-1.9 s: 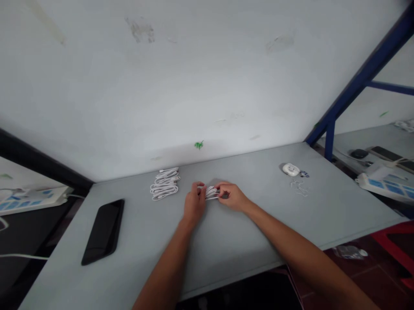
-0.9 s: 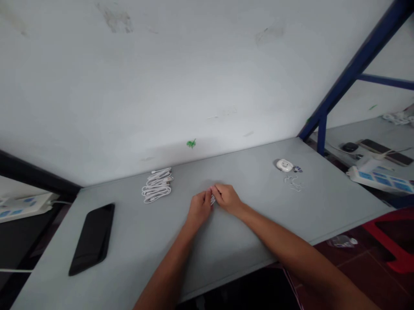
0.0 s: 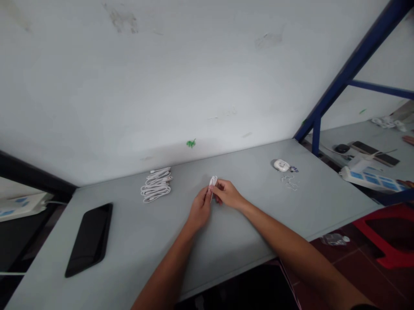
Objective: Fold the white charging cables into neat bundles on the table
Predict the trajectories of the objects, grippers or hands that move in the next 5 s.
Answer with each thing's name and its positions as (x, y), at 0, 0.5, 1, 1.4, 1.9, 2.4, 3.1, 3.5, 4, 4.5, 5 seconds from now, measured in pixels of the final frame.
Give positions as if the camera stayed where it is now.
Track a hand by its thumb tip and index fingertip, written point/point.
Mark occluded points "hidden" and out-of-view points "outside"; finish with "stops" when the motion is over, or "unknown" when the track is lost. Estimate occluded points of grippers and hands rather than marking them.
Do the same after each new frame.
white charging cable: (212, 184) (211, 189) (209, 197) (198, 217) (204, 211) (203, 210) (214, 250) (219, 258) (220, 234) (223, 223) (217, 215)
left hand: (212, 189)/(217, 195) (204, 188)/(208, 192) (163, 223)/(166, 222) (85, 264)/(88, 260) (132, 241)/(133, 235) (128, 241)/(130, 237) (184, 244)/(191, 238) (189, 262)/(205, 257) (205, 240)/(209, 231) (210, 212)/(214, 209) (207, 204)/(212, 202)
right hand: (208, 185)/(214, 191) (216, 180)/(218, 186) (257, 190)/(260, 197) (292, 185)/(289, 192) (277, 190)/(277, 195) (279, 189)/(279, 195) (241, 243)/(241, 247) (243, 253)/(230, 253) (234, 260)/(224, 237) (237, 249)/(224, 221) (214, 229)/(208, 205)

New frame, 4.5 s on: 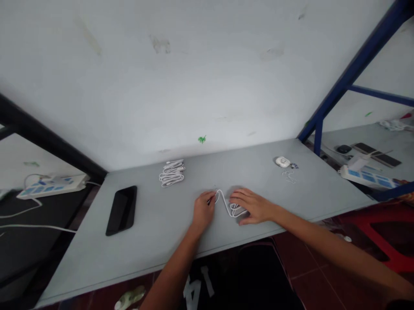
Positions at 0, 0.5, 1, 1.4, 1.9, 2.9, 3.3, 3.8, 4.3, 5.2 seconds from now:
white charging cable: (226, 205) (222, 199) (228, 186) (224, 182) (225, 181) (235, 190) (230, 177) (229, 176) (234, 181) (235, 182)
small white twist tie: hidden hidden hidden hidden hidden hidden hidden (289, 177) (237, 183) (236, 182)
left hand: (216, 196)/(220, 194) (214, 190)/(218, 188) (222, 178)/(224, 187) (220, 173)/(225, 183) (220, 173)/(223, 176) (239, 185)/(239, 195) (232, 180)/(228, 191) (228, 179)/(226, 189) (232, 187)/(233, 188) (231, 187)/(230, 184)
right hand: (238, 226)/(228, 203) (219, 211)/(214, 191) (224, 189)/(222, 185) (225, 174)/(224, 182) (229, 169)/(228, 181) (237, 170)/(239, 185) (268, 178)/(265, 177) (291, 179)/(291, 181) (239, 180)/(238, 184) (235, 186)/(237, 190)

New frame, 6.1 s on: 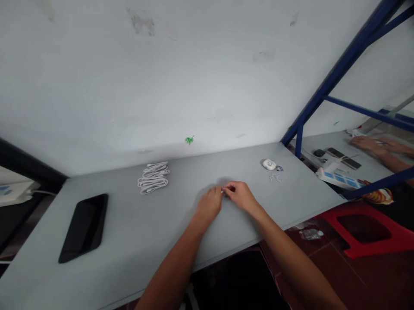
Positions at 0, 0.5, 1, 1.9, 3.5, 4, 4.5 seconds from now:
white charging cable: (222, 190) (220, 195) (221, 199) (219, 190) (222, 183) (218, 183) (217, 184)
small white twist tie: (224, 190) (223, 194) (221, 199) (219, 191) (222, 185) (219, 186) (217, 186)
left hand: (220, 194)/(220, 194) (221, 192)/(217, 201) (223, 198)/(218, 202) (218, 188)/(217, 196) (221, 185)/(219, 190) (217, 183)/(216, 190) unknown
right hand: (224, 189)/(221, 193) (224, 194)/(221, 198) (224, 201)/(221, 203) (222, 195)/(217, 195) (222, 188)/(224, 189) (225, 189)/(224, 191) (222, 191)/(218, 186)

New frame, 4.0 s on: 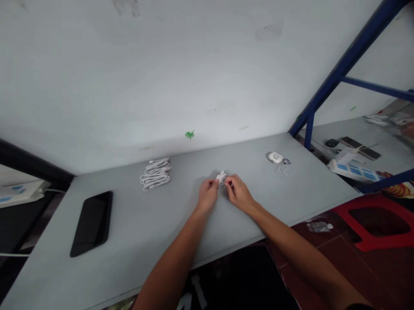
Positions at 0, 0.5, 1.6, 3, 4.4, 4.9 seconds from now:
right hand: (227, 185)/(226, 187) (225, 187)/(220, 182) (224, 189)/(216, 188) (225, 184)/(225, 184) (224, 187)/(220, 186) (223, 188)/(219, 187)

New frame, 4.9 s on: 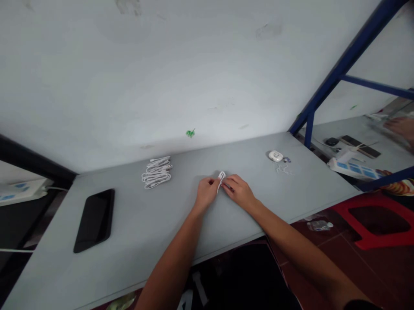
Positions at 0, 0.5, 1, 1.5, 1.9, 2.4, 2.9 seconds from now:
left hand: (220, 177)/(218, 188) (224, 178)/(224, 183) (223, 179)/(224, 186) (218, 179)/(218, 185) (210, 180)/(211, 179) (203, 190)/(195, 177) (200, 194)/(191, 180)
right hand: (223, 185)/(219, 184) (225, 183)/(225, 185) (226, 179)/(225, 188) (227, 180)/(226, 178) (220, 175)/(220, 178) (226, 178)/(227, 166) (222, 187)/(227, 168)

